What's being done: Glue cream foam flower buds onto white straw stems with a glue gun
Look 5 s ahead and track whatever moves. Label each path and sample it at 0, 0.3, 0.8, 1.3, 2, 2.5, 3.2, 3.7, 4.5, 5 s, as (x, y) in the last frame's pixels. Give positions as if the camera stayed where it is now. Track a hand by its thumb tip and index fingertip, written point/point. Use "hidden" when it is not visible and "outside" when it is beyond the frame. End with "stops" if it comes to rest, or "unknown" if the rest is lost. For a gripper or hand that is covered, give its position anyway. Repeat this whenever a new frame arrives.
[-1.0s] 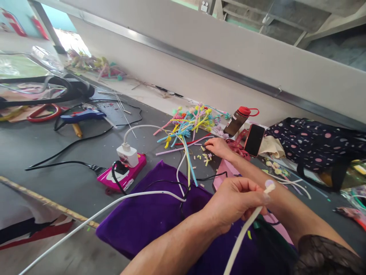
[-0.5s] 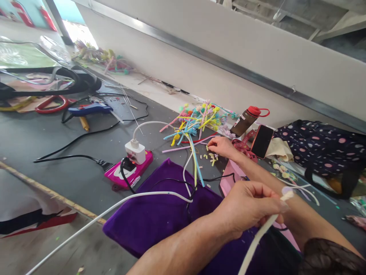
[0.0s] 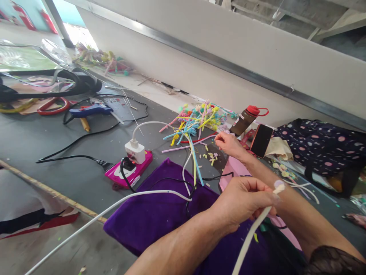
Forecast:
white stem with cream bud: (252, 231) (248, 231) (268, 263) (268, 259) (264, 258) (266, 256) (263, 256) (264, 256) (266, 256) (267, 262)
blue glue gun with orange trigger: (275, 188) (275, 188) (275, 188) (275, 188) (275, 188) (275, 188) (275, 188) (275, 188) (266, 185) (278, 182)
small lilac foam piece: (217, 136) (233, 156) (284, 220) (279, 208) (284, 206) (283, 204) (282, 205) (281, 207) hidden hidden
left hand: (282, 196)/(276, 203) (276, 190)/(269, 197) (289, 206)/(280, 217) (287, 208)/(278, 218) (294, 213)/(280, 220) (293, 211)/(277, 217) (288, 207)/(276, 218) (289, 208)/(276, 216) (289, 207)/(277, 217) (289, 206)/(280, 216)
right hand: (217, 142)/(215, 142) (256, 161)/(251, 158) (285, 214)/(285, 217) (283, 210)/(280, 213) (288, 212)/(281, 216) (289, 210)/(283, 213) (299, 200)/(287, 202) (286, 209)/(280, 211) (288, 195)/(287, 200) (288, 192)/(282, 194)

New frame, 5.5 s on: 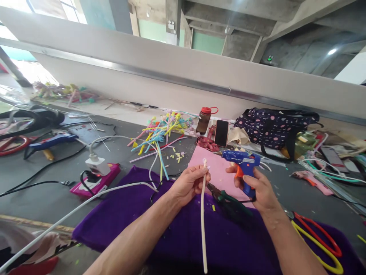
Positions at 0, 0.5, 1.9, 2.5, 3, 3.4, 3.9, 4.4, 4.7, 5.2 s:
white stem with cream bud: (202, 215) (211, 207) (201, 206) (202, 208) stops
blue glue gun with orange trigger: (244, 162) (234, 164) (242, 168) (238, 172) (236, 172) (236, 172) (234, 173) (238, 171) (237, 171) (235, 173)
right hand: (243, 176)/(237, 167) (219, 179)/(222, 175) (228, 182)/(226, 176) (231, 184)/(227, 188) (229, 184)/(226, 189) (229, 185)/(226, 190) (227, 185)/(225, 190) (231, 184)/(228, 191) (230, 183)/(227, 188) (228, 186)/(225, 192)

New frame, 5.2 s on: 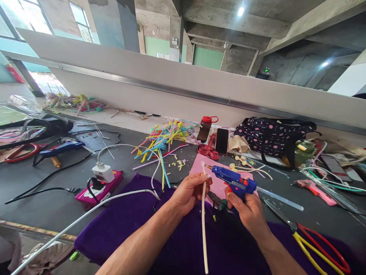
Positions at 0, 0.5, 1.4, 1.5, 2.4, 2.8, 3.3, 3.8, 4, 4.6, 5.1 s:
white stem with cream bud: (204, 218) (202, 217) (201, 210) (201, 211) (202, 210) (202, 211) (212, 227) (209, 230) (207, 230) (182, 217) (179, 219)
blue glue gun with orange trigger: (236, 181) (236, 181) (237, 172) (236, 172) (225, 174) stops
small lilac foam piece: (209, 176) (209, 175) (206, 172) (206, 173) (207, 174) (207, 174) (221, 186) (222, 189) (223, 191) (227, 185) (228, 189)
left hand: (208, 176)/(210, 183) (208, 177)/(210, 182) (205, 172)/(207, 180) (205, 172)/(207, 180) (207, 175)/(209, 180) (207, 174)/(209, 180) (220, 186)/(222, 196) (222, 193)/(222, 199) (222, 195)/(221, 200) (219, 198)/(218, 209) (217, 200)/(216, 208)
right hand: (230, 194)/(227, 200) (229, 194)/(225, 197) (235, 176)/(232, 179) (233, 176)/(231, 180) (226, 178)/(225, 181) (230, 181)/(231, 183) (226, 194)/(223, 185) (225, 194)/(223, 195) (227, 197)/(225, 198) (232, 185)/(232, 187) (231, 189)/(231, 190)

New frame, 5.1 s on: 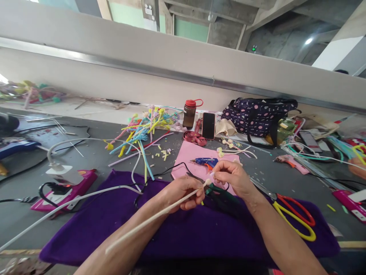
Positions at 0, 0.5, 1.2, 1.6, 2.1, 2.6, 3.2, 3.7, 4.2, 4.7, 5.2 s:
white stem with cream bud: (159, 215) (162, 215) (185, 226) (160, 214) (160, 217) (162, 220) (161, 220) (160, 217) (162, 218) (162, 219) (162, 222)
small lilac foam piece: (212, 175) (215, 176) (218, 177) (215, 178) (211, 182) (211, 184) (211, 184) (210, 182) (212, 185) stops
left hand: (200, 188)/(199, 196) (201, 189)/(199, 199) (208, 193)/(207, 203) (199, 189)/(199, 197) (202, 191)/(201, 201) (204, 193)/(202, 203) (202, 192)/(202, 201) (201, 191)/(200, 200) (203, 194)/(202, 202) stops
right hand: (215, 175)/(215, 176) (217, 176)/(217, 176) (221, 178)/(221, 178) (218, 179)/(217, 179) (215, 182)/(214, 184) (215, 183)/(216, 186) (217, 185)/(215, 188) (217, 180)/(213, 184) (213, 179)/(209, 182) (211, 183)/(211, 187) (212, 183)/(211, 188)

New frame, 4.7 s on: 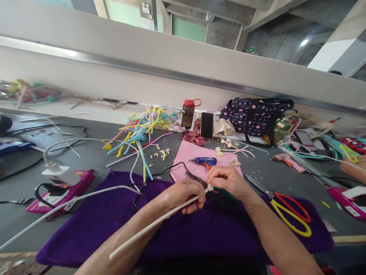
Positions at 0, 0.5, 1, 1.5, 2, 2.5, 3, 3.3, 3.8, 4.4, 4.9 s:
white stem with cream bud: (161, 218) (161, 221) (161, 221) (160, 213) (160, 210) (161, 209) (170, 218) (177, 210) (178, 217) (182, 214) (187, 215)
small lilac foam piece: (210, 186) (210, 185) (210, 185) (210, 177) (209, 178) (207, 178) (208, 174) (210, 175) (208, 172) (205, 167) (207, 170)
left hand: (202, 194)/(202, 202) (204, 192)/(203, 202) (202, 190)/(202, 200) (201, 186)/(199, 197) (200, 186)/(198, 196) (199, 186)/(198, 194) (203, 182)/(203, 192) (205, 184)/(201, 189) (204, 180)/(202, 188) (204, 176)/(202, 181) (207, 179)/(204, 183)
right hand: (210, 182)/(209, 186) (211, 182)/(210, 187) (211, 182)/(210, 186) (217, 169)/(210, 170) (214, 181)/(205, 175) (211, 190)/(205, 172) (217, 168)/(211, 164) (215, 170)/(210, 168) (215, 171)/(214, 173) (213, 172)/(213, 173) (211, 173)/(211, 174)

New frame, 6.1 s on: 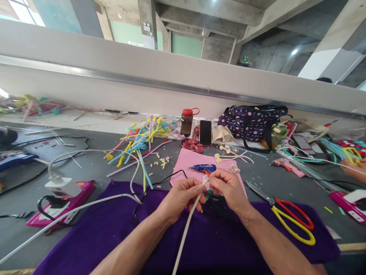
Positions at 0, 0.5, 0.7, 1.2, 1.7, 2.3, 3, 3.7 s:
white stem with cream bud: (187, 225) (182, 225) (181, 226) (180, 226) (174, 227) (173, 228) (174, 228) (195, 222)
right hand: (210, 180)/(211, 184) (209, 180)/(209, 185) (209, 180)/(208, 185) (211, 177)/(211, 184) (210, 194)/(204, 177) (208, 192)/(203, 182) (208, 193)/(203, 184) (208, 181)/(208, 183)

